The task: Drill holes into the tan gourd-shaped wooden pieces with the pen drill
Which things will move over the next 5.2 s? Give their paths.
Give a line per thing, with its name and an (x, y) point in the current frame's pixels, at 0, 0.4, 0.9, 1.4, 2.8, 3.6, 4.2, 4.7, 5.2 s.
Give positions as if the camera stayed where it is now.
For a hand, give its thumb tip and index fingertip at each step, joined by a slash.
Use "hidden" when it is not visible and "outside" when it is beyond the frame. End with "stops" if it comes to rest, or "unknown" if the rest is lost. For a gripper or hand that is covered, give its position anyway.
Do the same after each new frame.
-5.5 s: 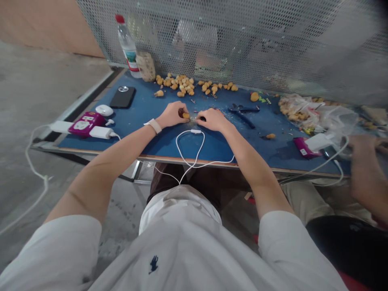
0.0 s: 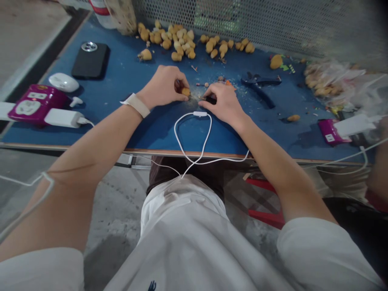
tan gourd-shaped wooden piece: (186, 92) (185, 92) (185, 92) (184, 93) (192, 106) (192, 106) (192, 106) hidden hidden
black pen drill: (210, 99) (209, 99) (209, 100) (217, 93) (211, 96) stops
left hand: (192, 96)/(189, 91) (191, 97)/(188, 91) (191, 97)/(192, 89) (196, 105)/(200, 97) (200, 94)/(198, 97) (199, 84)/(193, 94) (200, 85)/(197, 95) (200, 89)/(204, 93) (201, 89)/(201, 95)
right hand: (191, 105)/(200, 100) (193, 105)/(200, 101) (191, 106)/(199, 100) (200, 98)/(208, 94) (197, 100)/(204, 96) (195, 99)/(201, 94) (194, 97)/(201, 97) stops

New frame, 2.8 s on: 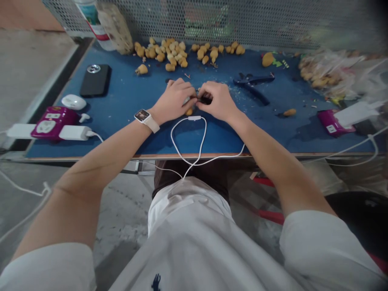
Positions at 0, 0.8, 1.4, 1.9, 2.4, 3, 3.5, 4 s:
black pen drill: (206, 99) (203, 99) (202, 100) (202, 101) (203, 101) (202, 101) (203, 100) (205, 91)
left hand: (195, 99)/(194, 102) (193, 90)/(189, 99) (194, 91)/(193, 100) (194, 95)/(199, 98) (195, 95)/(197, 99) (194, 92)/(187, 104) (194, 91)/(187, 101) (200, 110)/(194, 105)
right hand: (193, 105)/(199, 101) (191, 104)/(196, 99) (190, 102)/(196, 102) (192, 105)/(200, 102) (190, 104)/(198, 103) (193, 104)/(196, 104) (195, 101)/(196, 102) (190, 95)/(197, 91)

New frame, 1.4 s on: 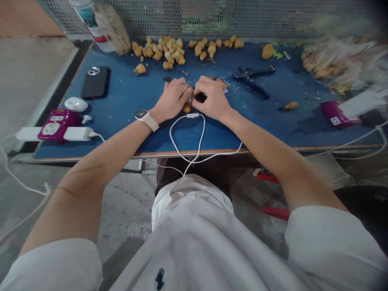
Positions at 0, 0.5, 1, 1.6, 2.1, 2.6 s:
black pen drill: (200, 97) (200, 98) (201, 97) (200, 98) (201, 97) (203, 88)
left hand: (191, 88)/(191, 97) (191, 92)/(197, 95) (192, 92)/(195, 97) (191, 89)/(186, 101) (191, 88)/(185, 99) (199, 107)/(193, 102)
right hand: (188, 99)/(195, 99) (190, 102)/(198, 99) (188, 101)/(196, 100) (192, 101)/(194, 101) (193, 99)/(194, 99) (187, 92)/(195, 88)

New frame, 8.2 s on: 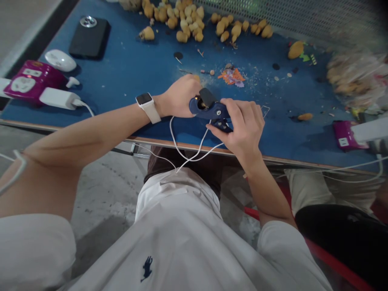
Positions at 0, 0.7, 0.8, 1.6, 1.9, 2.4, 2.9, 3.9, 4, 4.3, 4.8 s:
left hand: (211, 108)/(189, 105) (206, 107)/(194, 113) (208, 107)/(193, 113) (201, 109)/(189, 108) (197, 107)/(189, 107) (198, 107)/(190, 105) (201, 110)/(189, 106) (203, 106)/(190, 101) stops

